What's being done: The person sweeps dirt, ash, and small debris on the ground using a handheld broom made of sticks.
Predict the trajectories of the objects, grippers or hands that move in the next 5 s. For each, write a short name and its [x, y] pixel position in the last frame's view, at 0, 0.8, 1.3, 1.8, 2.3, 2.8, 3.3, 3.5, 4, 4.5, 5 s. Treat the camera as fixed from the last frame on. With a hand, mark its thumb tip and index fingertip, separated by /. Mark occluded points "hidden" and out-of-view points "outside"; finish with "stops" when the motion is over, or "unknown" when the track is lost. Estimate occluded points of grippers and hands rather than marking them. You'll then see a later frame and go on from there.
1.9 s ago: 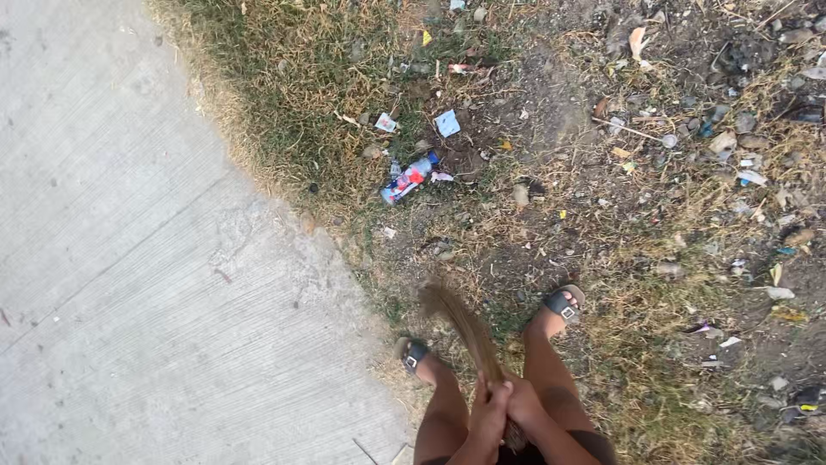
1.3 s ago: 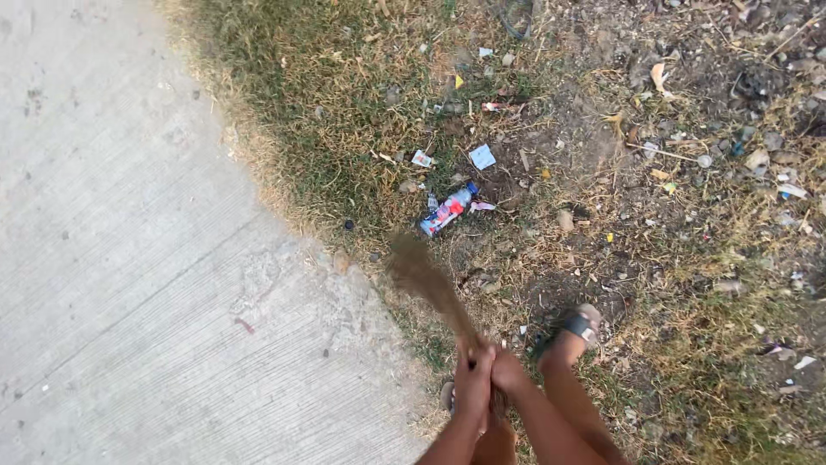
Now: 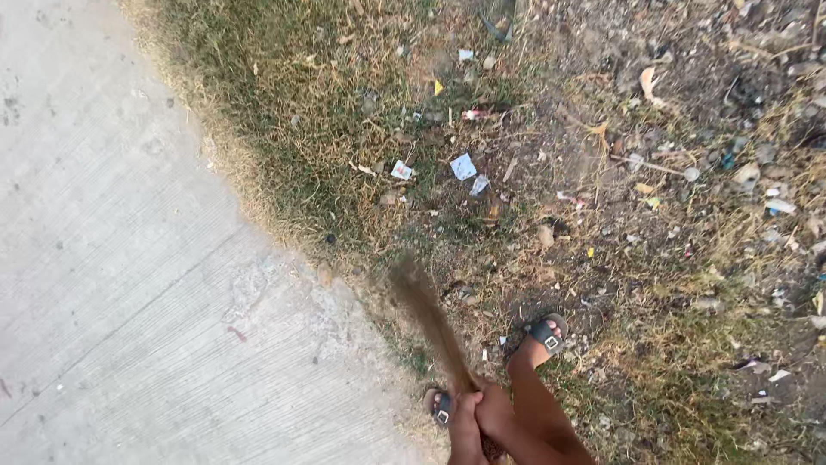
stick broom: [443, 342] [471, 329] [489, 323] [484, 290] [488, 252] [417, 238] [387, 215] [455, 192] [378, 205] [502, 184] [509, 175]
left hand: [475, 398]/[460, 382] [512, 436]/[497, 398] [541, 425]/[520, 393] [520, 422]/[497, 393] [493, 383]/[476, 351] [406, 312]/[413, 295] [394, 269]/[390, 260] [379, 284]/[393, 254] [331, 274]/[342, 260] [444, 273]/[445, 248] [477, 259]/[470, 234]
right hand: [466, 394]/[464, 381] [502, 440]/[509, 411] [521, 437]/[530, 411] [516, 409]/[520, 374] [481, 365]/[497, 336] [401, 309]/[409, 299] [387, 272]/[385, 272] [386, 271]/[399, 259] [337, 284]/[363, 265] [440, 274]/[473, 260] [467, 277]/[478, 270]

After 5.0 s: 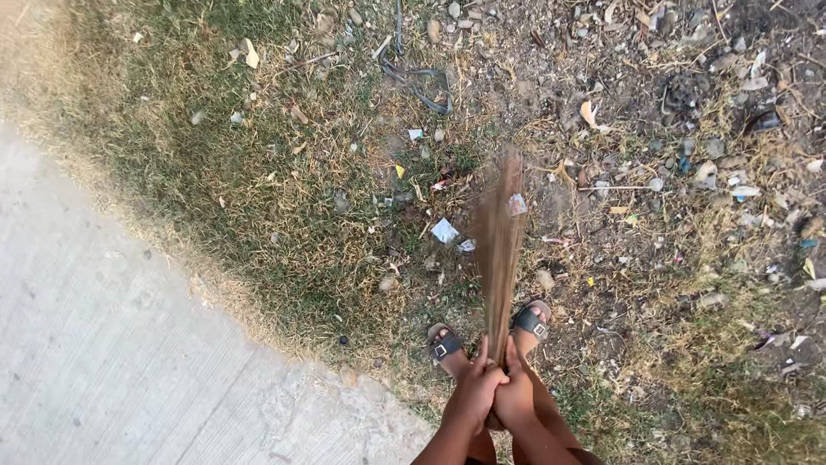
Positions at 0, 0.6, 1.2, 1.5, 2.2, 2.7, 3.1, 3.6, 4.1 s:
stick broom: [499, 265] [511, 246] [552, 238] [462, 339] [530, 294] [389, 263] [532, 201] [494, 199] [541, 203]
small silvery wrapper: [466, 245] [466, 245] [509, 127] [499, 116] stops
pink wrapper strip: [555, 240] [555, 240] [555, 240] [555, 240] [570, 233] [590, 232] stops
left hand: [501, 376]/[484, 339] [510, 366]/[491, 331] [559, 383]/[530, 340] [527, 402]/[486, 382] [547, 376]/[517, 345] [433, 332]/[403, 316] [458, 274]/[466, 244] [471, 277]/[461, 248] [539, 284]/[524, 254]
right hand: [492, 370]/[500, 355] [500, 358]/[515, 328] [547, 371]/[558, 337] [504, 409]/[493, 387] [529, 372]/[543, 348] [418, 333]/[426, 310] [458, 265]/[484, 249] [467, 276]/[482, 262] [524, 281]/[533, 266]

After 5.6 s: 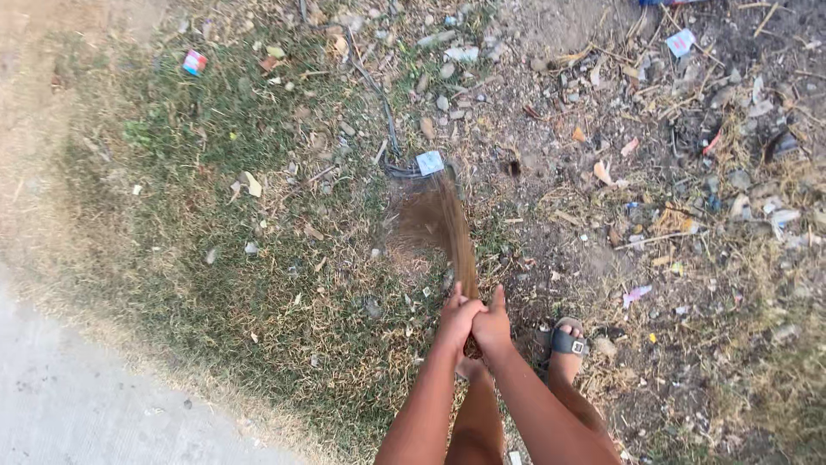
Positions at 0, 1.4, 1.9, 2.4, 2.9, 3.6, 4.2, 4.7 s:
stick broom: [458, 252] [489, 273] [492, 319] [484, 275] [410, 305] [553, 200] [580, 201] [568, 110]
dark gray strap: [403, 168] [403, 168] [403, 168] [403, 168] [403, 168] [403, 168] [403, 168] [447, 113]
left hand: [480, 305]/[467, 286] [461, 398]/[453, 354] [466, 447]/[460, 399] [468, 389]/[464, 350] [430, 416]/[418, 387] [501, 312]/[494, 279] [562, 332]/[539, 301] [571, 223]/[545, 198]
right hand: [470, 310]/[492, 289] [450, 391]/[481, 357] [456, 437]/[486, 403] [463, 385]/[492, 352] [420, 410]/[435, 375] [489, 303]/[525, 277] [547, 325]/[571, 296] [549, 226]/[571, 198]

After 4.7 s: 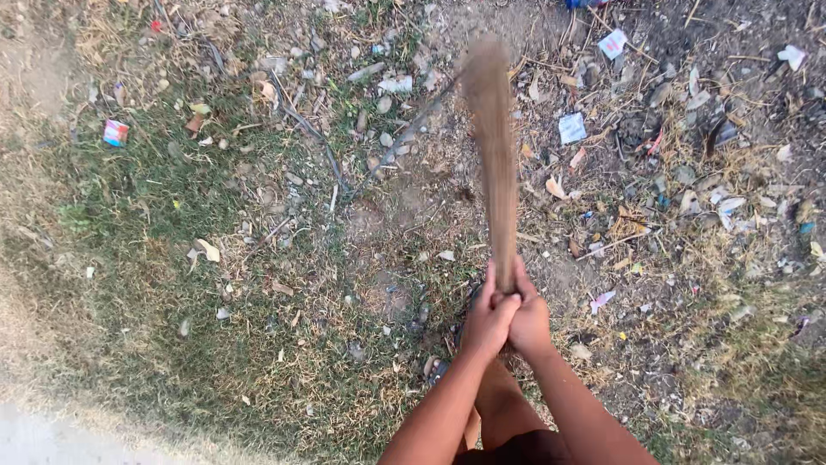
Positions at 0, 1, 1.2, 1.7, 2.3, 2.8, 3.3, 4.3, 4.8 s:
stick broom: [498, 174] [304, 203] [450, 168] [322, 260] [348, 250] [317, 255] [304, 285] [256, 274] [232, 307]
dark gray strap: [387, 155] [323, 114] [310, 105] stops
left hand: [516, 299]/[490, 265] [365, 334]/[343, 303] [403, 333]/[403, 280] [365, 341]/[351, 322] [363, 362]/[357, 327] [311, 386]/[310, 350] [264, 421]/[272, 378] [224, 413]/[239, 372] [261, 387]/[259, 360]
right hand: [498, 295]/[515, 260] [355, 336]/[365, 299] [388, 314]/[437, 275] [350, 339]/[353, 303] [353, 361]/[380, 319] [306, 372]/[322, 335] [293, 425]/[302, 391] [224, 403]/[248, 362] [232, 388]/[236, 349]

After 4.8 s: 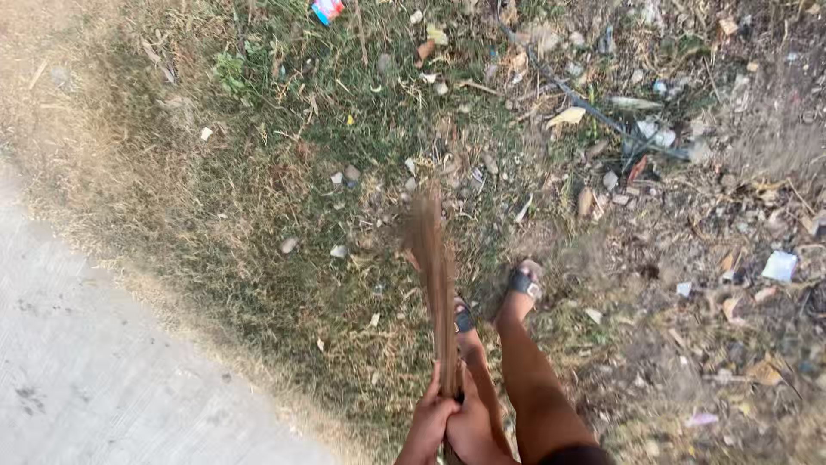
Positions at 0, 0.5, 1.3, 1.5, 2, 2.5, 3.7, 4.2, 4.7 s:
stick broom: [440, 297] [453, 185] [489, 220] [340, 163] [534, 178] [450, 119] outside [307, 8] outside
left hand: [455, 402]/[438, 361] [485, 306]/[451, 280] [370, 325]/[393, 285] [338, 276]/[332, 248] [406, 235]/[435, 205] [403, 198]/[410, 169] [183, 114]/[203, 85] [154, 106]/[204, 80] [187, 63]/[221, 81]
right hand: [441, 398]/[453, 356] [469, 305]/[486, 266] [359, 311]/[403, 288] [329, 266]/[346, 235] [399, 223]/[443, 223] [387, 198]/[411, 184] [180, 109]/[225, 91] [168, 92]/[218, 84] [185, 73]/[224, 61]

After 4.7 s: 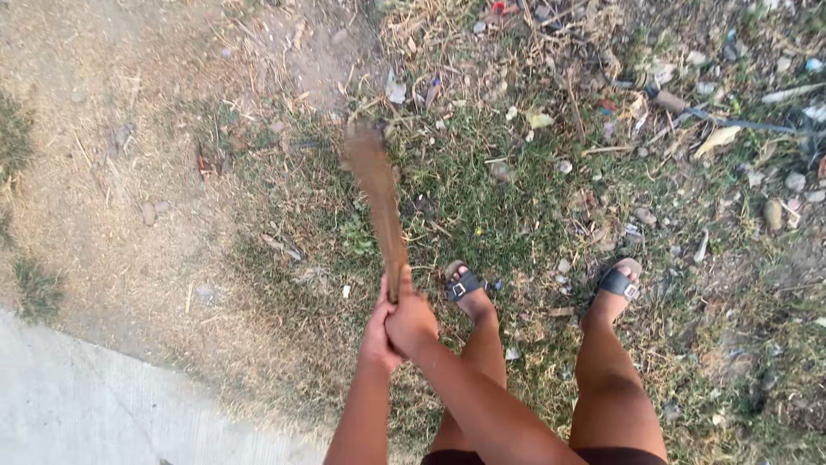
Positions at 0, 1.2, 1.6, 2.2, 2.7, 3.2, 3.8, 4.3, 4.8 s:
stick broom: [386, 220] [535, 241] [660, 239] [820, 241] outside outside outside outside [773, 223]
left hand: [393, 307]/[406, 295] [545, 349]/[520, 300] [716, 344]/[649, 305] outside/[804, 320] outside outside outside outside/[810, 242] outside/[782, 293]
right hand: [392, 314]/[409, 280] [521, 344]/[531, 318] [677, 347]/[668, 305] [809, 366]/[785, 331] outside outside outside [813, 264]/[819, 237] [750, 316]/[742, 288]

